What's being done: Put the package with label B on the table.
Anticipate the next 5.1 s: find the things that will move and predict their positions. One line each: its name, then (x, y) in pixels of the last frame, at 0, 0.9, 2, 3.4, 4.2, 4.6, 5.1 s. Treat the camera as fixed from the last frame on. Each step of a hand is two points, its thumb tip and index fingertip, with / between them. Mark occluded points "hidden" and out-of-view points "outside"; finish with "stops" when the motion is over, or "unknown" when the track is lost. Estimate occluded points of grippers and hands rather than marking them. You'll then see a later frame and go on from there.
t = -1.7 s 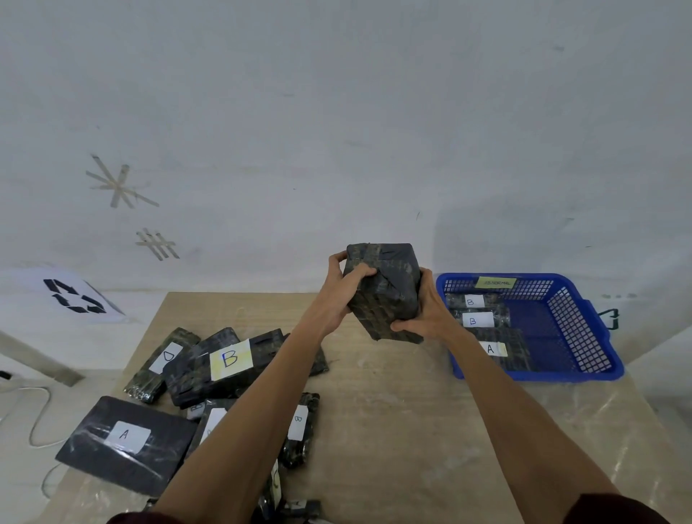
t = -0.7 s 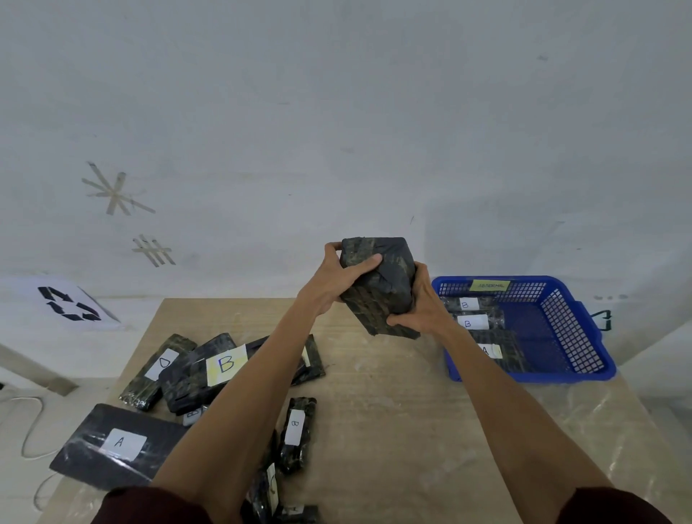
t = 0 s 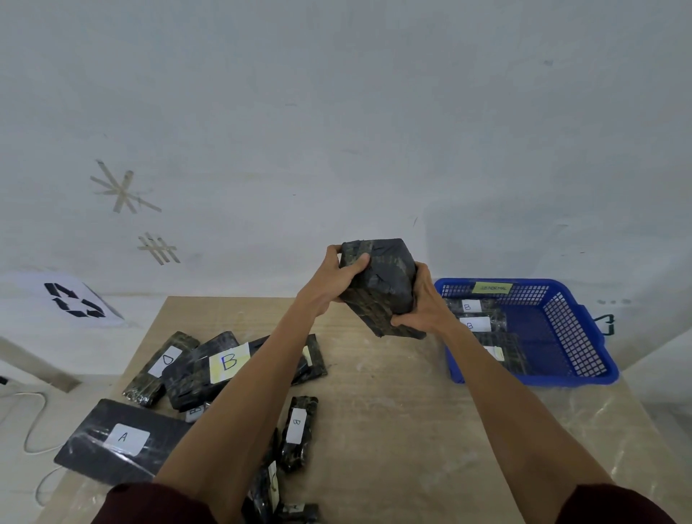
large black box package with white B label: (381, 285) (374, 282) (373, 279) (375, 283) (358, 308) (364, 322) (376, 307)
left hand: (369, 256)/(350, 253) (340, 263)/(327, 264) (357, 260)/(356, 281) (360, 258)/(341, 274) (306, 278)/(306, 290) (330, 309)/(323, 308) (344, 312)/(333, 304)
right hand: (387, 321)/(408, 272) (411, 259)/(441, 243) (392, 263)/(413, 245) (402, 274)/(411, 252) (387, 304)/(406, 292) (398, 315)/(408, 313) (400, 311)/(421, 310)

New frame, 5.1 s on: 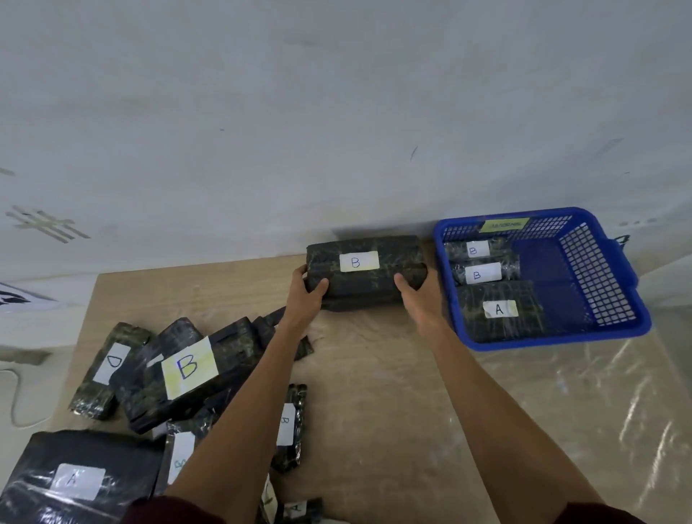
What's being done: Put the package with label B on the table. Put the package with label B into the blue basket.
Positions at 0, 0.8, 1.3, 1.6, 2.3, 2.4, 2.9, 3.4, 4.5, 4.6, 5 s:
large black box package with white B label: (364, 271) (377, 256) (377, 269) stops
long black package with yellow B label: (190, 372) (190, 372) (190, 372) (190, 372) (164, 377) (162, 376) (260, 352) (399, 320) (417, 267) (413, 266) (406, 265)
left hand: (325, 281)/(309, 269) (336, 268)/(323, 254) (298, 281)/(296, 272) (190, 329)/(199, 322) (125, 365)/(130, 376) (121, 361)/(132, 375) (198, 324)/(205, 319) (371, 306)/(330, 280) (386, 263)/(338, 225) (378, 258)/(333, 223) (339, 249)/(324, 216)
right hand: (395, 274)/(421, 266) (406, 262)/(440, 266) (355, 296)/(375, 294) (260, 333)/(273, 336) (199, 344)/(212, 323) (200, 343)/(208, 314) (325, 353)/(329, 324) (431, 316)/(455, 273) (439, 261)/(479, 223) (435, 259)/(475, 220) (457, 256)/(466, 217)

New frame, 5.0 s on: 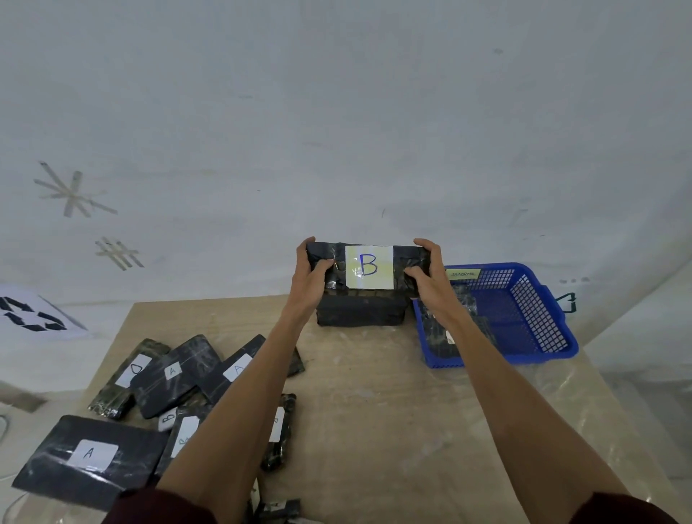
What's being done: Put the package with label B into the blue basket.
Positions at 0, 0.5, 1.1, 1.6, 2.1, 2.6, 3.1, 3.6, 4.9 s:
left hand: (327, 262)/(319, 242) (328, 262)/(320, 250) (339, 264)/(324, 266) (345, 261)/(325, 264) (343, 259)/(325, 262) (342, 263)/(328, 255) (339, 261)/(314, 241) (338, 261)/(314, 256) (345, 274)/(319, 240)
right hand: (406, 269)/(409, 243) (410, 255)/(411, 261) (397, 268)/(403, 266) (388, 260)/(410, 253) (389, 256)/(409, 249) (396, 253)/(401, 267) (397, 272)/(411, 263) (382, 261)/(408, 235) (395, 253)/(408, 260)

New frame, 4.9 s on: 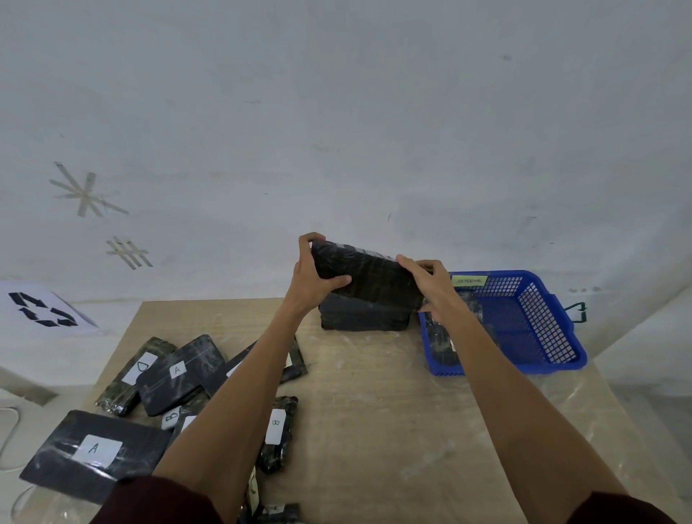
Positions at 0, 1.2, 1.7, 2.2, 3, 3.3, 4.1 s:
left hand: (349, 278)/(323, 244) (348, 264)/(334, 256) (341, 263)/(338, 256) (365, 261)/(347, 260) (353, 258)/(359, 256) (360, 253)/(364, 255) (367, 256)/(339, 243)
right hand: (399, 258)/(412, 266) (380, 269)/(400, 269) (393, 275)/(399, 272) (389, 300)/(401, 271) (371, 292)/(382, 268) (377, 293)/(386, 267) (379, 287)/(388, 267)

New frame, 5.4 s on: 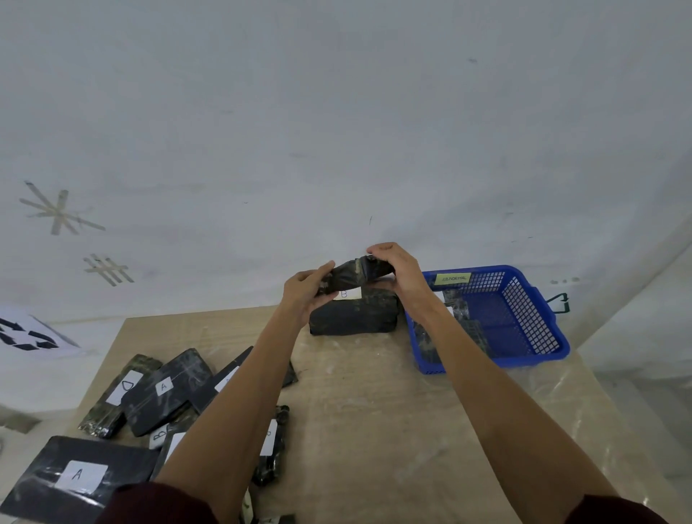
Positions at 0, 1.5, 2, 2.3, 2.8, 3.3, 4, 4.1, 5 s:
long black package with yellow B label: (355, 273) (348, 276) (362, 290) (412, 286) (470, 307) (470, 335) (462, 307) (461, 305) (455, 306)
left hand: (334, 265)/(327, 277) (323, 276)/(305, 284) (327, 285)/(319, 283) (377, 279)/(366, 273) (388, 324)/(382, 319) (405, 334)/(398, 328) (407, 321)/(402, 322) stops
right hand: (373, 253)/(368, 256) (398, 279)/(398, 260) (416, 288)/(417, 265) (449, 288)/(461, 271) (504, 308)/(512, 292) (497, 330)/(504, 317) (491, 318)/(503, 315) (489, 318)/(502, 316) (466, 337)/(465, 338)

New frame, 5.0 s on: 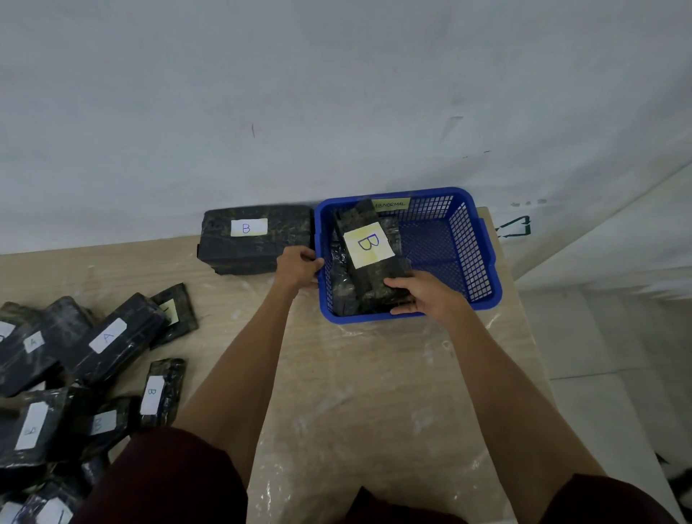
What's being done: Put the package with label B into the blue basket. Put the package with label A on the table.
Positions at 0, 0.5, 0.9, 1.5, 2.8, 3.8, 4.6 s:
long black package with yellow B label: (370, 250) (351, 256) stops
black rectangular package with white A label: (112, 338) (112, 338) (112, 338) (112, 338) (121, 335) (119, 302) (201, 275)
left hand: (319, 262)/(317, 259) (321, 263)/(316, 260) (320, 263)/(316, 259) (319, 265)/(316, 259) (80, 334)/(97, 319) (66, 313)/(82, 317) (173, 278)/(161, 255)
right hand: (382, 284)/(386, 281) (360, 285)/(373, 287) (360, 291)/(377, 282) (358, 290)/(376, 274) (160, 334)/(174, 317) (140, 292)/(140, 267) (208, 276)/(228, 249)

